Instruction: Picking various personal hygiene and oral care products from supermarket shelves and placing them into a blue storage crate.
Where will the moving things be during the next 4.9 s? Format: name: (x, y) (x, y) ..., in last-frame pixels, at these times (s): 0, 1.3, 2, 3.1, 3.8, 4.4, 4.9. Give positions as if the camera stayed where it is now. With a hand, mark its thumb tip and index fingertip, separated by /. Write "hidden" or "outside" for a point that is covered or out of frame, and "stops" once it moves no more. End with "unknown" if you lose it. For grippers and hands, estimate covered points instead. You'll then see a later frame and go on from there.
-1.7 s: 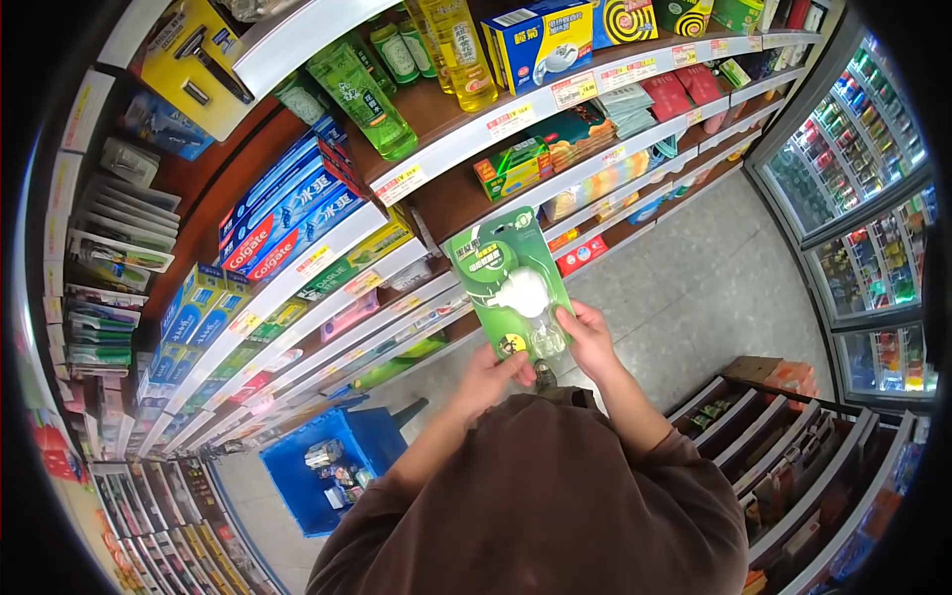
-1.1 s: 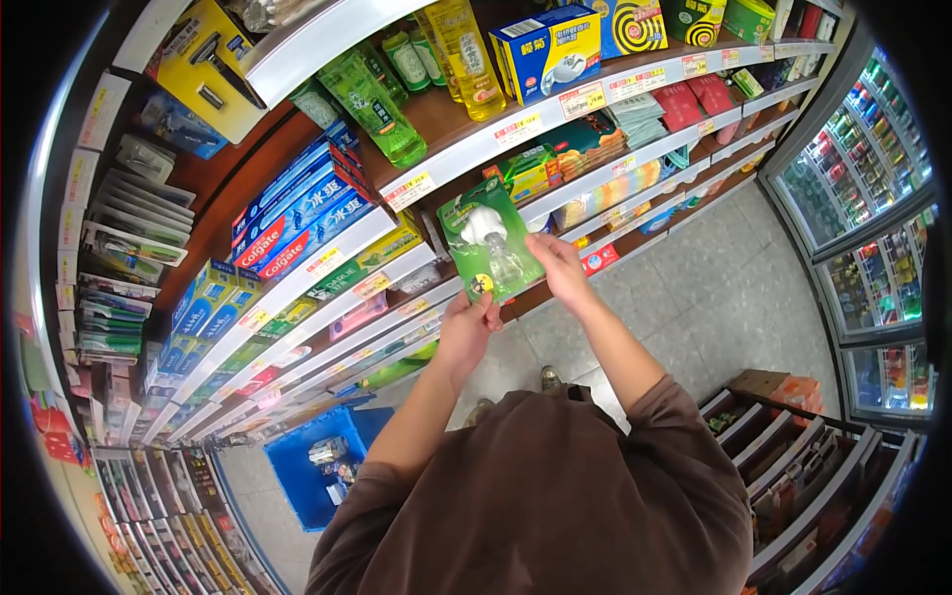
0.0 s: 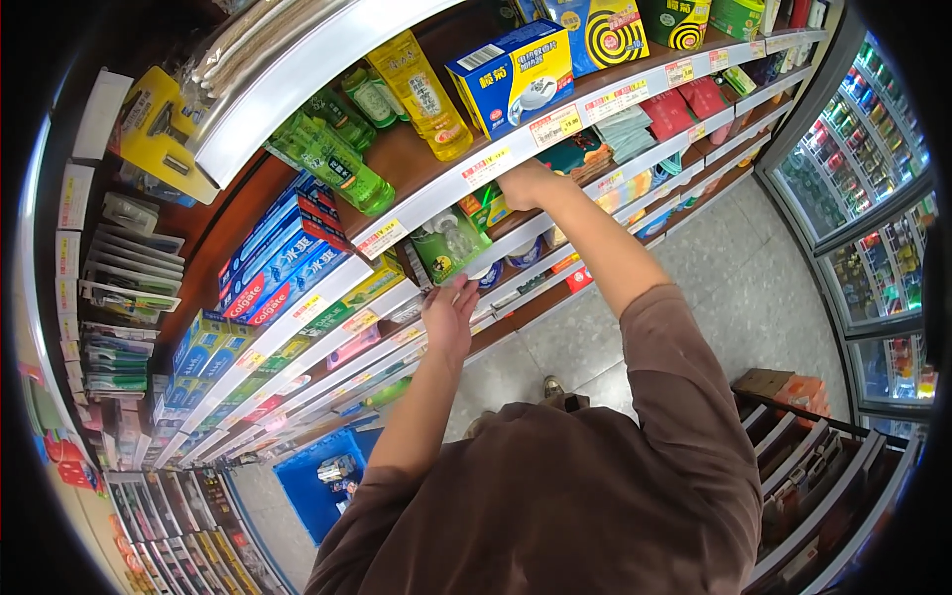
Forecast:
green and white sanitary pad pack: hidden hidden (381, 498) (381, 498) (381, 498) (381, 498) (403, 494)
left hand: (457, 283)/(455, 276) (486, 276)/(461, 235) (469, 452)/(466, 440) (415, 528)/(410, 516) (377, 567)/(376, 555) (340, 560)/(338, 552) (341, 568)/(340, 560)
right hand: (514, 190)/(496, 172) (524, 197)/(498, 185) (508, 412)/(515, 409) (462, 515)/(466, 511) (398, 544)/(400, 543) (370, 524)/(372, 521) (393, 489)/(413, 471)

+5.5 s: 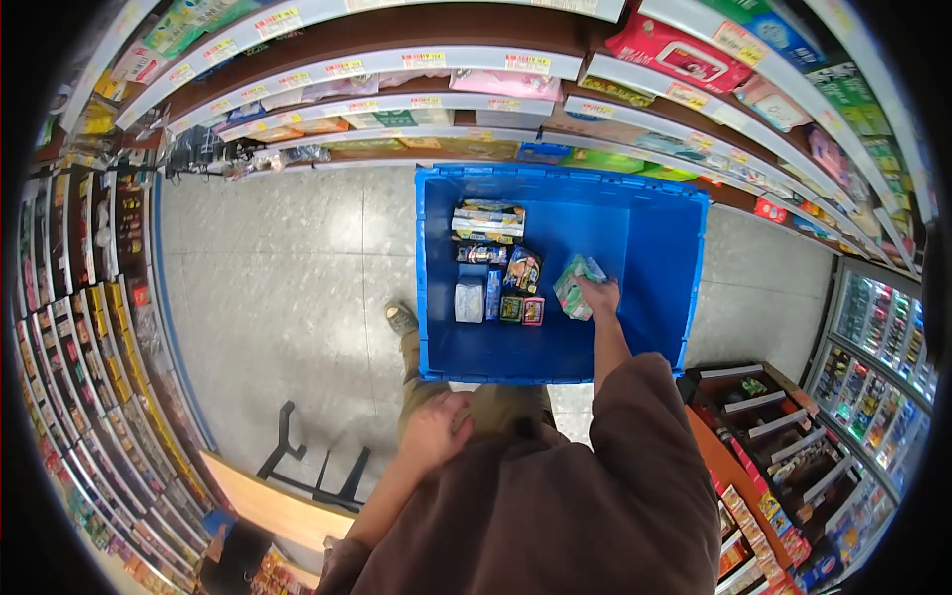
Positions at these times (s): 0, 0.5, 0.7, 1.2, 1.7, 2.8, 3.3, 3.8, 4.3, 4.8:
green and white sanitary pad pack: (577, 286) (455, 316) (331, 379) (293, 313) (256, 238) (113, 111) (117, 99) stops
left hand: (471, 417)/(470, 395) (347, 385)/(351, 356) (285, 369)/(296, 321) (254, 307)/(282, 283) (233, 256)/(252, 221) (114, 103)/(129, 90) (134, 109)/(134, 96) (218, 245)/(222, 240) (267, 260)/(272, 252) (284, 279)/(290, 272)
right hand: (582, 277)/(608, 276) (495, 314)/(507, 273) (338, 367)/(338, 315) (323, 215)/(312, 225) (267, 261)/(296, 206) (122, 91)/(132, 76) (137, 129)/(134, 111) (418, 287)/(474, 278) (439, 317)/(452, 311) (452, 287)/(465, 301)

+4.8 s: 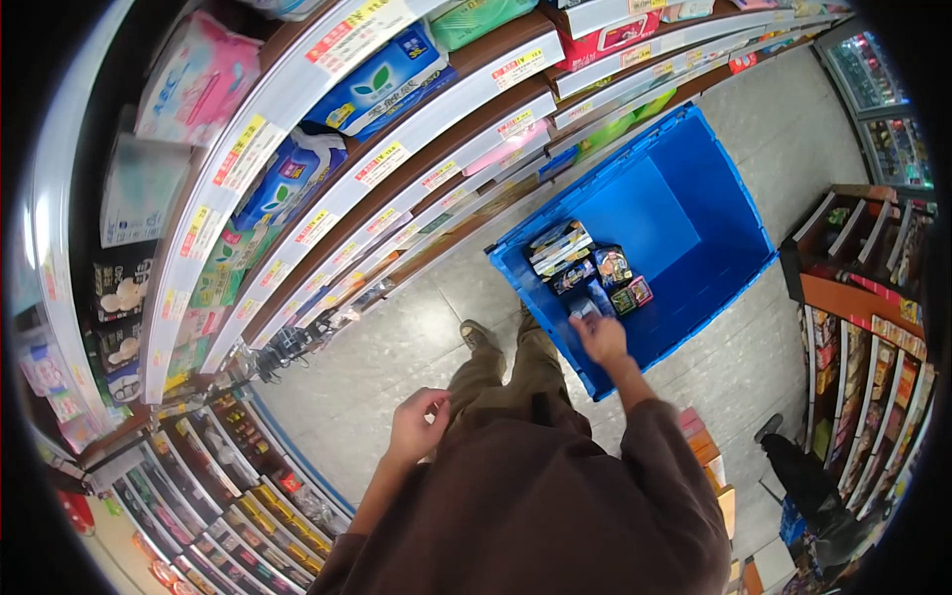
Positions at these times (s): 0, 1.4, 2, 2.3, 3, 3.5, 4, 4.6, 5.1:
yellow and black sanitary pad packs: (559, 248) (559, 248) (557, 246) (576, 245) (446, 362) (393, 369) (438, 430) (385, 362) (449, 369)
left hand: (448, 404)/(449, 396) (446, 420)/(444, 409) (445, 426)/(442, 416) (450, 413)/(447, 402) (415, 350)/(419, 326) (370, 366)/(359, 325) (372, 381)/(407, 335) (356, 354)/(372, 324) (399, 345)/(397, 300)
right hand: (572, 323)/(588, 326) (599, 257)/(595, 226) (553, 253)/(549, 243) (579, 250)/(572, 236) (485, 347)/(466, 329) (512, 341)/(523, 265) (452, 322)/(434, 283) (496, 284)/(471, 285) (504, 292)/(493, 251)

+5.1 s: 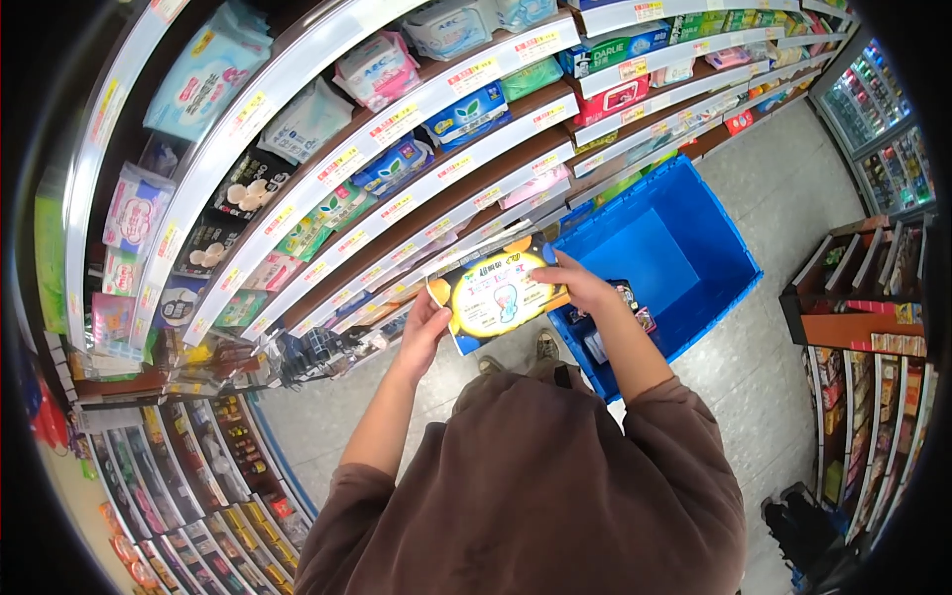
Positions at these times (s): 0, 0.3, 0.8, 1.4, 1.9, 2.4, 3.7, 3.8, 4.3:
yellow and black sanitary pad packs: (498, 293) (518, 267) (537, 237) (550, 236) (564, 263) (505, 228) (494, 161) (505, 155) (526, 150)
left hand: (449, 309)/(448, 283) (471, 282)/(465, 258) (512, 270)/(485, 220) (509, 278)/(531, 262) (503, 284)/(536, 274) (486, 229)/(498, 229) (455, 180)/(453, 182) (464, 176)/(454, 182) (491, 187)/(480, 170)
right hand: (535, 272)/(526, 253) (562, 228)/(547, 221) (584, 205)/(557, 208) (587, 216)/(562, 216) (557, 215)/(537, 224) (580, 194)/(559, 211) (531, 145)/(520, 130) (537, 153)/(526, 138) (554, 140)/(564, 123)

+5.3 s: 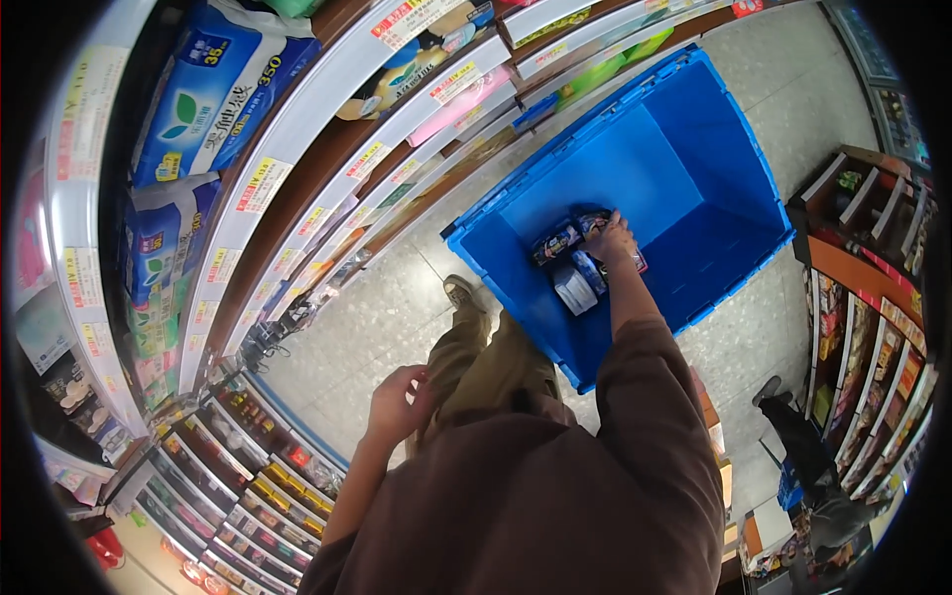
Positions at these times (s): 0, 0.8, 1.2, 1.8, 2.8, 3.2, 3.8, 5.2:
dark blue Sofy 420 pad pack: (555, 242) (555, 242) (548, 253) (560, 235) (323, 404) (305, 482) (343, 393) (434, 352)
left hand: (428, 386)/(427, 369) (432, 394)/(432, 378) (432, 399)/(430, 385) (447, 370)/(443, 353) (353, 381)/(315, 341) (313, 393)/(352, 368) (329, 371)/(347, 337) (420, 346)/(419, 323)
right hand: (588, 245)/(618, 211) (555, 252)/(547, 220) (553, 248)/(553, 241) (579, 252)/(592, 222) (407, 345)/(403, 313) (352, 420)/(338, 382) (375, 304)/(379, 297) (491, 328)/(469, 287)

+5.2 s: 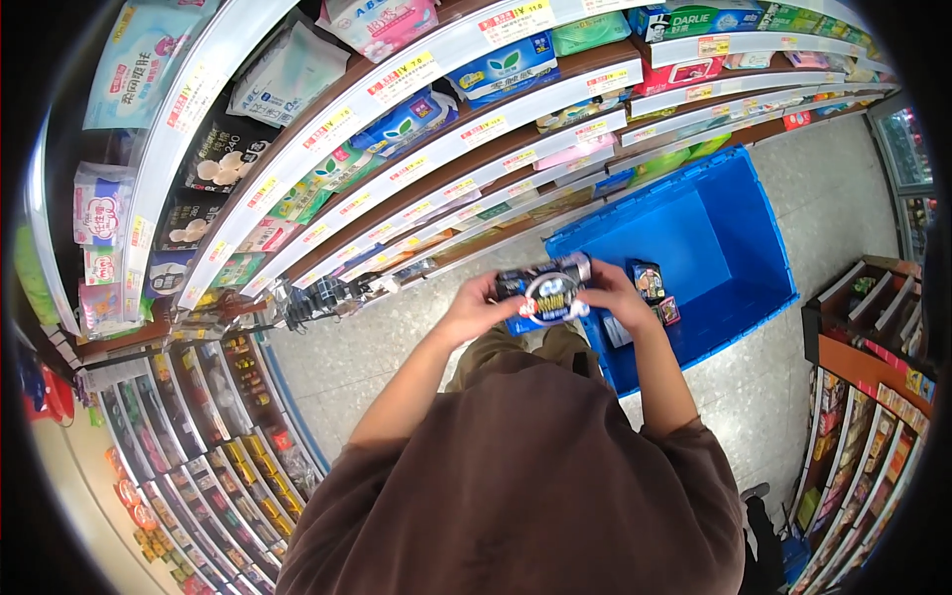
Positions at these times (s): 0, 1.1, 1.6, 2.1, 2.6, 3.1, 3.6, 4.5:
dark blue Sofy 420 pad pack: (543, 295) (606, 288) stops
black and blue Sofy 290 pad pack with bear: (647, 281) (647, 281) (645, 277) (675, 257) (555, 327) (493, 282) (486, 218) (476, 162)
left hand: (522, 299)/(523, 285) (499, 364)/(494, 352) (495, 361)/(491, 350) (515, 346)/(515, 334) (522, 314)/(534, 273) (472, 290)/(462, 249) (462, 218)/(461, 211) (436, 161)/(452, 161)
right hand: (580, 296)/(569, 267) (595, 301)/(613, 298) (632, 291)/(660, 282) (678, 275)/(680, 279) (579, 280)/(564, 268) (543, 270)/(528, 236) (532, 199)/(529, 203) (496, 159)/(509, 141)

